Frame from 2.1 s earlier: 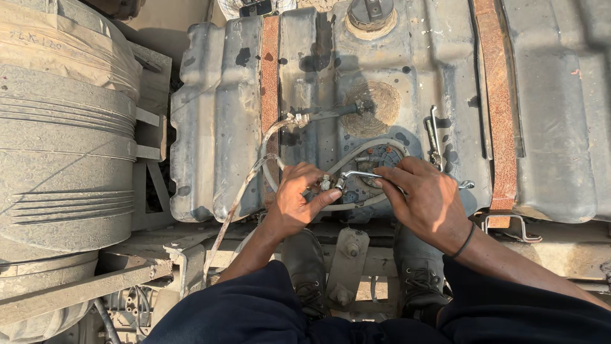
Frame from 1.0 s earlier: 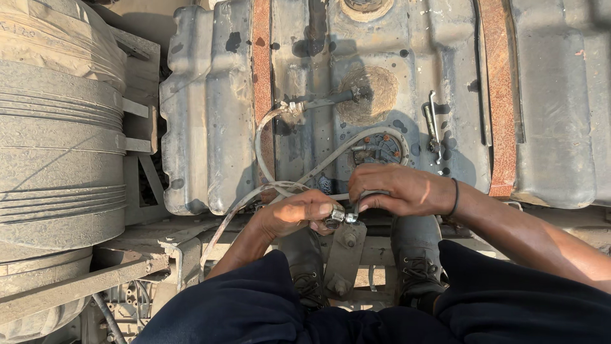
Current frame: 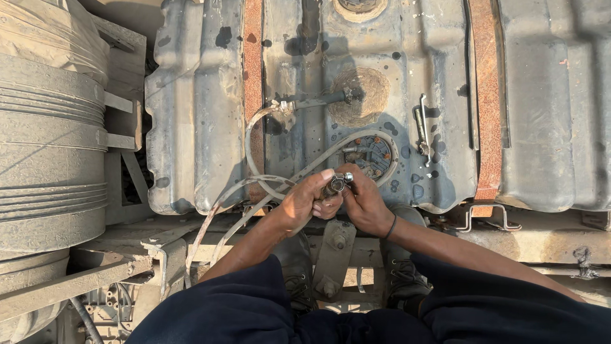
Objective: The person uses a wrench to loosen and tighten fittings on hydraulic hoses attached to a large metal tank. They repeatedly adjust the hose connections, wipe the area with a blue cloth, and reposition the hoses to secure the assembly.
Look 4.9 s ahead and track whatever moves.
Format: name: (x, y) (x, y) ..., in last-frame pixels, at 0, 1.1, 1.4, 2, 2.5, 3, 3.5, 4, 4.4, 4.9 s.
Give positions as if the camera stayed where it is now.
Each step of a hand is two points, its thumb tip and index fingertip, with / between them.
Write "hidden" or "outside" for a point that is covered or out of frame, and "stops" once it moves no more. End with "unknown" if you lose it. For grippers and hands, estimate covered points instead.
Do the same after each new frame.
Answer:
silver offset ring wrench: (351, 183) (365, 180) (364, 196) (387, 178) (363, 183) (397, 176) (377, 193) (379, 209) (348, 244) (345, 238)
rust-stained hose with metal banjo fitting: (244, 182) (258, 168) (236, 185) (235, 200) (235, 204) (216, 188) (231, 190) (225, 189) (226, 214) (225, 219)
left hand: (327, 171)/(323, 203) (331, 177)/(338, 209) (329, 188)/(332, 221) (310, 174)/(326, 207) (327, 185)/(346, 211) (346, 198)/(358, 182) (343, 216)/(354, 196) (340, 215)/(347, 206) (326, 211)/(332, 233) (303, 238)/(335, 185)
right hand: (339, 186)/(334, 177) (361, 178)/(344, 166) (358, 194)/(350, 186) (365, 178)/(368, 187) (351, 204)/(350, 180) (376, 201)/(377, 175) (381, 206)/(367, 191) (385, 221)/(371, 226) (343, 253)/(338, 257) (349, 240)/(339, 241)

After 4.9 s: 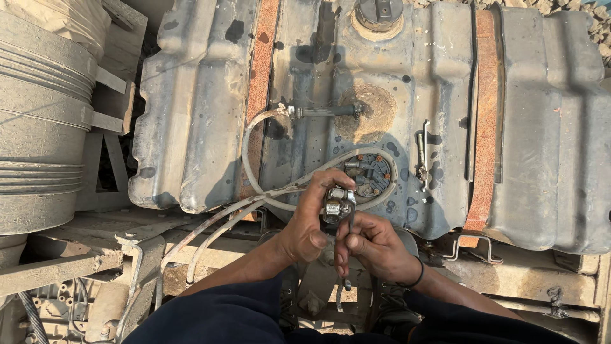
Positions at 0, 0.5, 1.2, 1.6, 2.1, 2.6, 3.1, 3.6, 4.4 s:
silver offset ring wrench: (348, 239) (347, 219) (403, 183) (403, 193) (354, 207) (349, 188) (387, 175) (345, 199) (405, 152)
rust-stained hose with metal banjo fitting: (239, 204) (255, 198) (238, 171) (223, 164) (182, 166) (207, 220) (214, 199) (214, 184) (261, 161)
left hand: (317, 232)/(348, 185) (299, 180)/(325, 186) (352, 182)/(338, 200) (351, 186)/(328, 207) (333, 148)/(314, 150) (320, 141)/(332, 173) (341, 146)/(326, 166) (335, 163)/(316, 182) (355, 171)/(352, 148)
right hand: (353, 241)/(342, 242) (334, 229)/(332, 228) (407, 186)/(380, 174) (380, 203)/(391, 202) (349, 183)/(346, 192) (347, 189)/(349, 178) (372, 175)/(377, 161) (339, 209)/(357, 207) (402, 167)/(401, 152)

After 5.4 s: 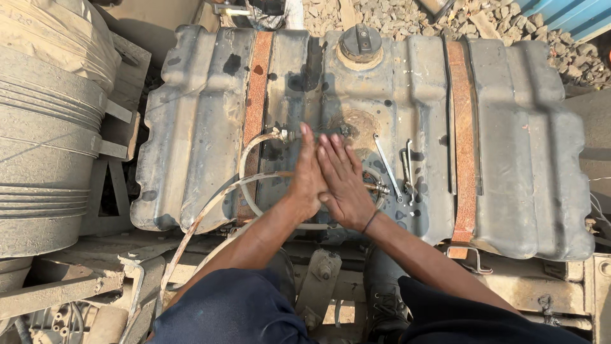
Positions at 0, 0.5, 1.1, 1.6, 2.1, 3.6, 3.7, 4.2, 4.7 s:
blue cloth: hidden hidden outside outside (316, 45) (252, 132) (241, 142) (150, 165) (260, 78)
left hand: (291, 129)/(313, 126) (277, 118)/(266, 56) (228, 110)/(219, 72) (314, 120)/(315, 87) (271, 85)/(326, 72) (237, 134)/(247, 133) (225, 134)/(237, 135) (152, 165)/(169, 153) (242, 175)/(269, 141)

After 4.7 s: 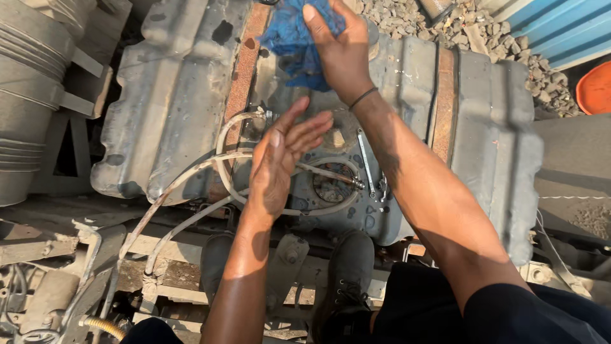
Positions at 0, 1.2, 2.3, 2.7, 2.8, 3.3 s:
blue cloth: (301, 36) hidden hidden hidden hidden (400, 222)
smartphone in black strap mount: outside outside outside outside outside (252, 73)
left hand: (274, 134)/(297, 105) (108, 52)/(67, 36) (125, 332)/(117, 317) outside/(118, 326) (120, 333)/(113, 311) (257, 126)/(222, 46)
right hand: (315, 21)/(317, 21) (275, 34)/(285, 17) outside outside outside (321, 50)/(316, 53)

